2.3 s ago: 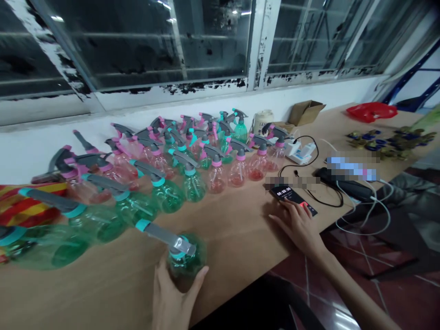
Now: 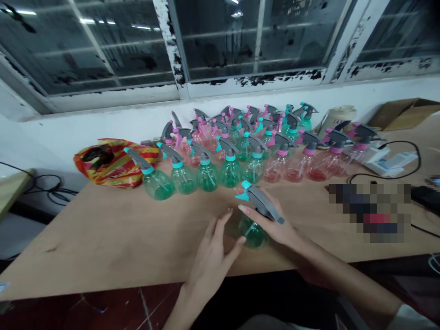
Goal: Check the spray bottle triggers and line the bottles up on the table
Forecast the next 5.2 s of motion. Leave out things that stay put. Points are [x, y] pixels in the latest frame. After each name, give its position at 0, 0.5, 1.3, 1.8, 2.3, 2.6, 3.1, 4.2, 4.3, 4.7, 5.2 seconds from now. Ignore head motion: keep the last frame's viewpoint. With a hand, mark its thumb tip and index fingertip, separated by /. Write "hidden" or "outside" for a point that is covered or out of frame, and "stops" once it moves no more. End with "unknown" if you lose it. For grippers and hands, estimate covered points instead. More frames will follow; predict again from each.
green spray bottle with grey and teal trigger: [255, 220] [241, 229] [211, 207] [214, 204] [219, 199] stops
left hand: [240, 238]/[233, 212] [256, 227]/[233, 190] [217, 189]/[221, 177] [223, 182]/[223, 183] [226, 184]/[230, 177] [226, 185]/[234, 171] [226, 184]/[231, 179] [229, 183]/[231, 173] [230, 182]/[231, 173] [227, 182]/[227, 179] [224, 184]/[227, 178]
right hand: [242, 209]/[240, 194] [231, 241]/[235, 209] [236, 216]/[231, 205] [236, 213]/[229, 203] [236, 212]/[229, 204] [237, 212]/[229, 203] [238, 209]/[231, 202] [241, 213]/[233, 198] stops

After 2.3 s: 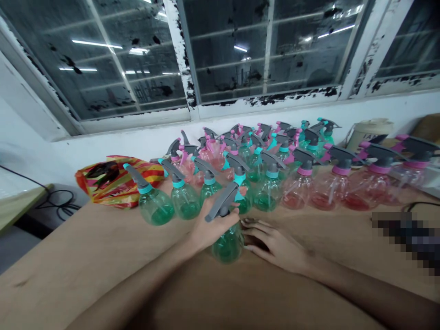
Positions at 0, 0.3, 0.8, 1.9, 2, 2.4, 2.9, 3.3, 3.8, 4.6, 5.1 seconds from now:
left hand: [235, 210]/[241, 200] [235, 211]/[246, 192] [235, 210]/[242, 203] [239, 209]/[242, 195] [240, 207]/[242, 196] [237, 207]/[237, 203] [233, 210]/[237, 202] [236, 209]/[238, 200] stops
right hand: [249, 249]/[239, 236] [250, 248]/[240, 234] [252, 245]/[243, 232] [256, 250]/[245, 227] stops

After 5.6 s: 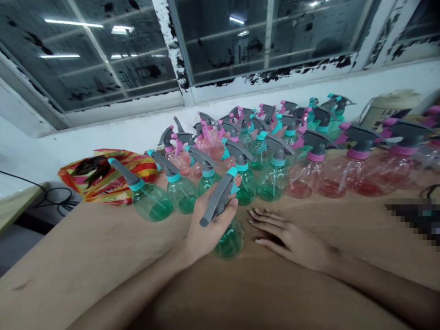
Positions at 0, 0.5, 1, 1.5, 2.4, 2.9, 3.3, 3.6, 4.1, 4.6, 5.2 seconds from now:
green spray bottle with grey and teal trigger: [228, 225] [227, 229] [226, 229] [226, 229] [90, 257] [109, 215] [112, 213] [113, 213] [119, 209] [117, 205] [117, 205]
green spray bottle with grey and teal trigger: [146, 196] [146, 196] [146, 196] [146, 196] [146, 196] [146, 196] [148, 201] [148, 204] [148, 242] [174, 259] [200, 260]
left hand: [235, 199]/[236, 193] [240, 201]/[239, 194] [239, 200]/[241, 185] [239, 206]/[241, 184] [85, 228]/[96, 220] [103, 190]/[111, 193] [103, 195]/[109, 189] [111, 221]/[97, 203] [119, 219]/[106, 202] [161, 286]/[143, 216] [204, 228]/[207, 212]
right hand: [260, 244]/[248, 221] [260, 244]/[248, 221] [260, 244]/[248, 221] [261, 244]/[249, 222] [254, 245]/[247, 229] [156, 223]/[166, 207] [132, 211]/[155, 188] [130, 214]/[155, 196] [117, 264]/[165, 225] [146, 285]/[188, 241] [240, 275]/[240, 242]

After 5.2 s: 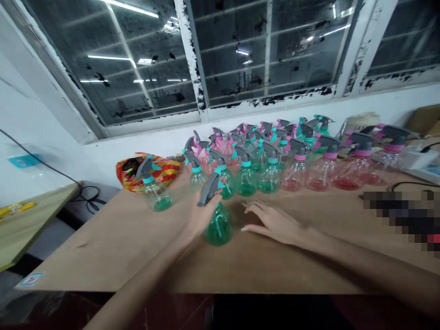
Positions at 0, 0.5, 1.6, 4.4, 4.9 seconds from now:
green spray bottle with grey and teal trigger: [217, 216] [234, 205] [238, 201] [222, 203] [222, 203]
left hand: [221, 194]/[222, 186] [243, 184]/[247, 176] [245, 184]/[251, 177] [227, 187]/[227, 181] [229, 187]/[231, 183]
right hand: [244, 229]/[244, 214] [259, 223]/[252, 204] [261, 220]/[253, 203] stops

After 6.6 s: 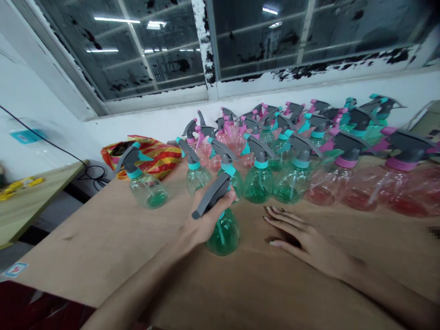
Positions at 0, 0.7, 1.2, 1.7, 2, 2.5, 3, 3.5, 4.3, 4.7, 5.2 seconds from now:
green spray bottle with grey and teal trigger: [221, 223] [224, 221] [218, 224] [171, 230] [165, 221] [165, 206] [168, 197] [169, 187] stops
green spray bottle with grey and teal trigger: [197, 176] [197, 176] [197, 176] [197, 176] [197, 176] [197, 176] [198, 181] [199, 183] [194, 206] [191, 236] [192, 268]
left hand: [233, 192]/[232, 197] [241, 211]/[231, 185] [229, 226]/[221, 206] [180, 229]/[173, 216] [172, 221]/[165, 207] [173, 205]/[165, 195] [175, 195]/[168, 186] [176, 185]/[166, 175] [165, 193]/[145, 173] [181, 245]/[169, 200] [209, 238]/[210, 213]
right hand: [274, 243]/[264, 218] [273, 246]/[264, 218] [274, 247]/[265, 219] [266, 235]/[261, 220] [226, 214]/[227, 204] [186, 187]/[199, 167] [186, 180]/[198, 171] [185, 180]/[203, 168] [174, 209]/[204, 192] [173, 251]/[201, 226] [238, 289]/[240, 249]

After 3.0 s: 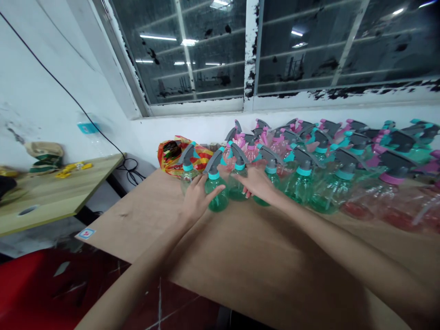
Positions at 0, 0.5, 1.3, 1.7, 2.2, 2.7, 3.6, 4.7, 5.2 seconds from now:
green spray bottle with grey and teal trigger: [216, 187] [215, 179] [215, 178] [215, 178] [215, 178] [215, 178] [215, 178] [206, 175] [207, 173]
green spray bottle with grey and teal trigger: [238, 178] [240, 180] [239, 198] [241, 222] [255, 243] [284, 226] [272, 224] [276, 212] [276, 200]
left hand: [223, 186]/[214, 179] [221, 178]/[212, 169] [216, 183]/[200, 164] [246, 223]/[230, 187] [276, 218]/[272, 200] [302, 204]/[309, 185] [240, 208]/[232, 184] [217, 185]/[195, 164] [236, 201]/[230, 189]
right hand: [232, 175]/[239, 169] [231, 175]/[244, 167] [228, 196]/[249, 187] [232, 230]/[252, 214] [297, 267]/[289, 238] [321, 232]/[312, 228] [287, 255]/[285, 207] [271, 233]/[280, 202] [271, 218]/[279, 190]

